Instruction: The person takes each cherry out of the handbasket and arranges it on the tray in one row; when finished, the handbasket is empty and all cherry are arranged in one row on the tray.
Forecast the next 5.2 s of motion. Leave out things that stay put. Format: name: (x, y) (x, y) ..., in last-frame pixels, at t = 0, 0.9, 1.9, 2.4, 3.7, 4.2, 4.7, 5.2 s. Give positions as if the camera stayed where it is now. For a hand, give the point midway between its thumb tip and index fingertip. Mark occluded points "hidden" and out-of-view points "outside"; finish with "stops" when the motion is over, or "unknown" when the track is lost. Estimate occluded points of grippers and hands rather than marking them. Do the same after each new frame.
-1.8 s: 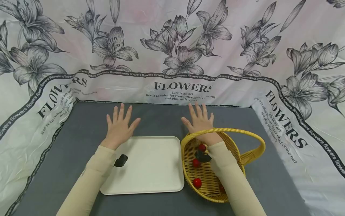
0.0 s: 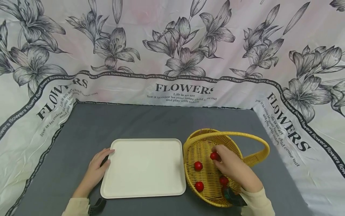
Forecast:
red cherry: (215, 156) (150, 160) (116, 149) stops
red cherry: (221, 169) (221, 169) (221, 169) (221, 169) (221, 169) (220, 168) (220, 163) (199, 167)
right hand: (214, 156) (150, 161) (119, 149) (120, 149) (218, 162) (217, 169) (217, 163) (195, 168)

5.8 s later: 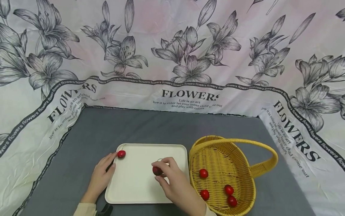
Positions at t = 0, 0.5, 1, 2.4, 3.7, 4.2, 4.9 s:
red cherry: (157, 170) (138, 156) (131, 154) stops
red cherry: (229, 190) (229, 190) (229, 190) hidden (227, 186) (218, 178) (174, 171)
right hand: (156, 171) (140, 156) (133, 153) (195, 167) (225, 185) (216, 177) (171, 172)

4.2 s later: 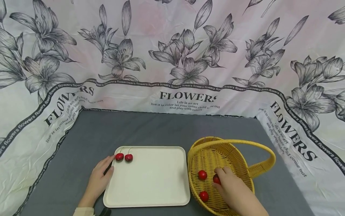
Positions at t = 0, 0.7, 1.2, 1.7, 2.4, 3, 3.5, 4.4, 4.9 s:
red cherry: (217, 179) (172, 172) (154, 162) (141, 157) (137, 157) stops
right hand: (215, 178) (170, 173) (153, 162) (140, 156) (138, 158) (139, 156) (181, 173) (229, 198) (226, 197)

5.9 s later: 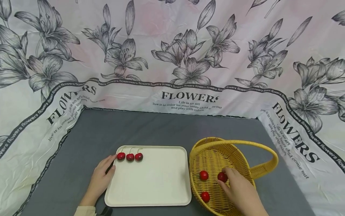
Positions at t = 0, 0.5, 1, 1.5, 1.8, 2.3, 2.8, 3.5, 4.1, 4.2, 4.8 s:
red cherry: (223, 177) (195, 171) (158, 163) (148, 155) stops
right hand: (221, 178) (193, 172) (158, 164) (151, 155) (149, 156) (150, 156) (154, 162) (210, 176) (203, 174) (203, 175) (207, 174)

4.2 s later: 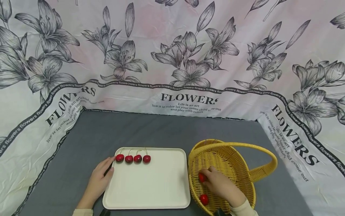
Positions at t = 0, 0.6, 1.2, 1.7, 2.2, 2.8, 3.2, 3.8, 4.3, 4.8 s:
red cherry: (202, 177) (205, 176) (207, 175) (187, 177) (165, 171) (158, 161) (157, 159) stops
right hand: (203, 177) (206, 176) (206, 175) (185, 177) (164, 169) (157, 160) (158, 157) (157, 157) (157, 156) (166, 175)

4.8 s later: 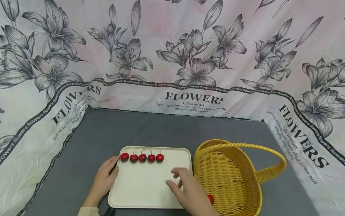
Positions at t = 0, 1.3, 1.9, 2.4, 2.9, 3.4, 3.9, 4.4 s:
red cherry: (210, 199) (208, 198) (211, 195) (218, 181) (188, 181) (169, 166) (169, 159) (168, 161)
right hand: (171, 175) (209, 200) (211, 197) (215, 183) (187, 180) (170, 165) (173, 158) (172, 160)

